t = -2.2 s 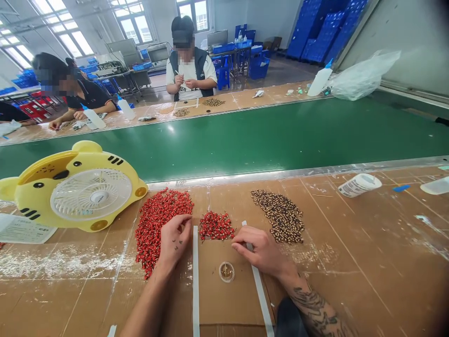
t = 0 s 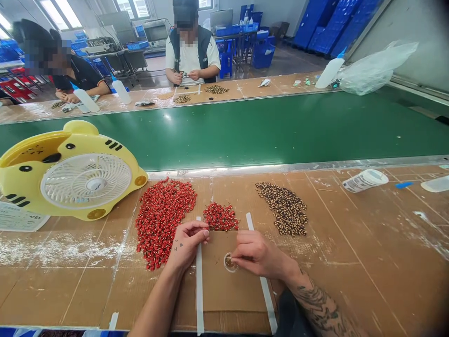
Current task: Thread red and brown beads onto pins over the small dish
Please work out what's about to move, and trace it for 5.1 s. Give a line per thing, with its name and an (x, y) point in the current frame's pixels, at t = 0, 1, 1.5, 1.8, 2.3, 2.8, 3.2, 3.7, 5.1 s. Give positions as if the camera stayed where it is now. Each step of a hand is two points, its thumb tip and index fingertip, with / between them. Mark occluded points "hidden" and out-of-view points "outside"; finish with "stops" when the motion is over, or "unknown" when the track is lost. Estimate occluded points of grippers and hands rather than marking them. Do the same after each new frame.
thin wooden toothpick: (231, 260) (231, 262) (234, 249) (232, 243) (231, 244) (231, 261) stops
red bead: (208, 228) (212, 232) (221, 242) (222, 243) (222, 244) (219, 238) stops
small bronze bead cap: hidden hidden hidden hidden hidden hidden hidden (255, 203) (220, 237)
left hand: (210, 232)/(208, 226) (211, 234)/(211, 229) (221, 244)/(221, 241) (222, 246)/(223, 244) (223, 246)/(224, 245) (220, 242)/(220, 239) (219, 242)/(219, 239) stops
right hand: (232, 259)/(236, 263) (233, 259)/(240, 266) (243, 246)/(244, 252) (240, 241)/(239, 247) (239, 236)/(250, 250) (247, 224)/(253, 234) (266, 198)/(262, 196) (256, 205)/(253, 206) (221, 238)/(220, 241)

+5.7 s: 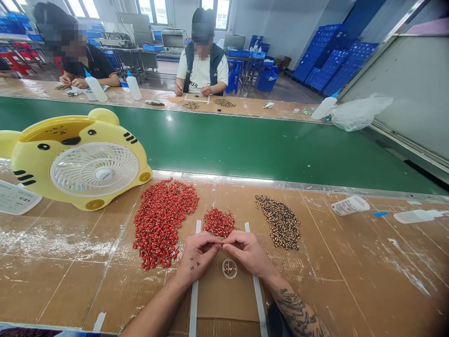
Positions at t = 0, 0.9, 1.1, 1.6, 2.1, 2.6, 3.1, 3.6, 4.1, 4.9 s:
red bead: (221, 244) (210, 220) hidden hidden hidden hidden hidden hidden hidden hidden
red bead: hidden hidden hidden hidden hidden hidden (194, 218) (197, 264) (197, 267) (219, 252)
left hand: (219, 245)/(223, 246) (207, 221)/(213, 220) (190, 218)/(194, 216) (190, 212)/(196, 214) (187, 211)/(191, 214) (183, 210)/(186, 213) (193, 221)/(194, 219) (192, 255)/(195, 259) (193, 269)/(198, 274) (216, 252)/(220, 253)
right hand: (223, 244)/(221, 248) (235, 239)/(231, 244) (232, 246)/(230, 247) (229, 257)/(227, 256) (230, 260)/(230, 262) (229, 261)/(230, 263) (230, 262)/(229, 265) (232, 262)/(231, 266) (235, 266)/(237, 270) (234, 260)/(238, 266)

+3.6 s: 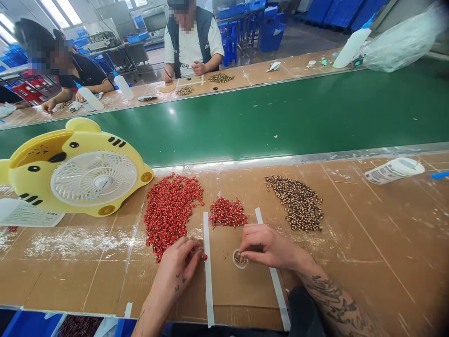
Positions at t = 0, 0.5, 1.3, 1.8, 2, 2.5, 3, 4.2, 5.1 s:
thin wooden toothpick: (241, 256) (242, 259) (240, 253) (240, 243) (238, 244) (237, 244) (241, 256) stops
red bead: (205, 257) (208, 259) (226, 243) (227, 245) (227, 245) (228, 246) (228, 236) (222, 227) (226, 228)
small bronze bead cap: hidden hidden hidden hidden hidden hidden hidden (253, 187) (231, 223)
left hand: (199, 249)/(203, 252) (203, 261)/(209, 265) (223, 244)/(227, 245) (225, 246)/(226, 247) (225, 247)/(226, 248) (226, 247)/(228, 249) (226, 235)/(225, 236) (222, 228)/(221, 228) (225, 230)/(226, 231)
right hand: (241, 253)/(241, 257) (244, 257)/(247, 261) (242, 251)/(248, 256) (249, 242)/(252, 248) (245, 242)/(248, 248) (243, 242)/(249, 249) (258, 221)/(258, 225) (257, 187)/(253, 190) (238, 224)/(231, 226)

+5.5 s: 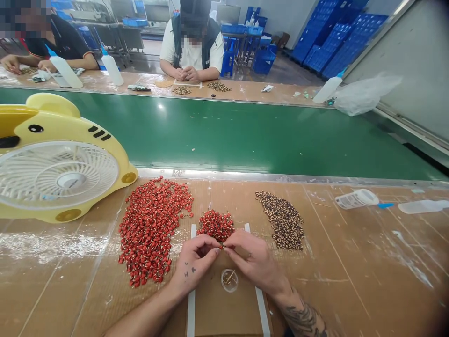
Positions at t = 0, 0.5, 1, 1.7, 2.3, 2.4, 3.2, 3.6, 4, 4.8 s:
red bead: (220, 247) (219, 248) (222, 253) (223, 257) (213, 240) hidden hidden hidden hidden hidden
small bronze bead cap: (222, 247) (221, 247) (223, 253) (224, 257) hidden hidden hidden hidden hidden hidden
red bead: hidden hidden hidden hidden hidden hidden hidden hidden (199, 223) (216, 249)
left hand: (217, 249)/(221, 250) (216, 250)/(220, 254) (219, 255)/(220, 257) (218, 257)/(222, 267) (212, 241)/(215, 240) (207, 232)/(210, 230) (174, 222)/(179, 221) (193, 219)/(199, 225) (199, 226)/(201, 223) (217, 253)/(215, 245)
right hand: (227, 247)/(224, 249) (225, 249)/(220, 252) (226, 254)/(222, 257) (224, 259)/(224, 259) (234, 243)/(229, 240) (239, 239)/(233, 238) (235, 260)/(233, 263) (236, 279)/(232, 271) (233, 273)/(232, 272) (232, 276)/(235, 283)

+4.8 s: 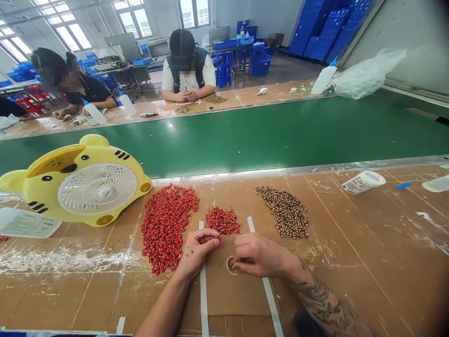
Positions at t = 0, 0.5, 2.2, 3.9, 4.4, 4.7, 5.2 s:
small bronze bead cap: hidden hidden hidden hidden (237, 233) (229, 240) (231, 233)
right hand: (235, 260)/(239, 267) (239, 263)/(245, 269) (270, 203)/(266, 205) unknown

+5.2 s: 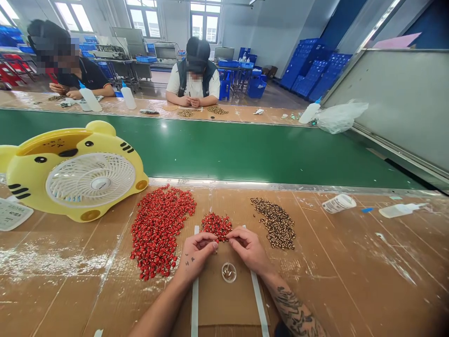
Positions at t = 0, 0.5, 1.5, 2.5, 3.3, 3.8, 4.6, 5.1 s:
red bead: (217, 242) (204, 232) (215, 241) (216, 242) (213, 245) (214, 244) (221, 222) hidden
small bronze bead cap: (228, 240) (216, 257) (217, 240) (217, 242) (215, 245) (216, 244) hidden hidden
left hand: (218, 243)/(217, 240) (204, 232)/(203, 228) (212, 243)/(219, 242) (212, 245)/(220, 244) (213, 247)/(213, 245) (215, 245)/(214, 245) (206, 243)/(201, 233) (202, 242)/(193, 229)
right hand: (230, 239)/(226, 240) (221, 251)/(221, 259) (223, 242)/(221, 246) (220, 243)/(218, 246) (215, 243)/(214, 246) (217, 244)/(214, 245) (224, 223)/(221, 223) (223, 287)/(219, 298)

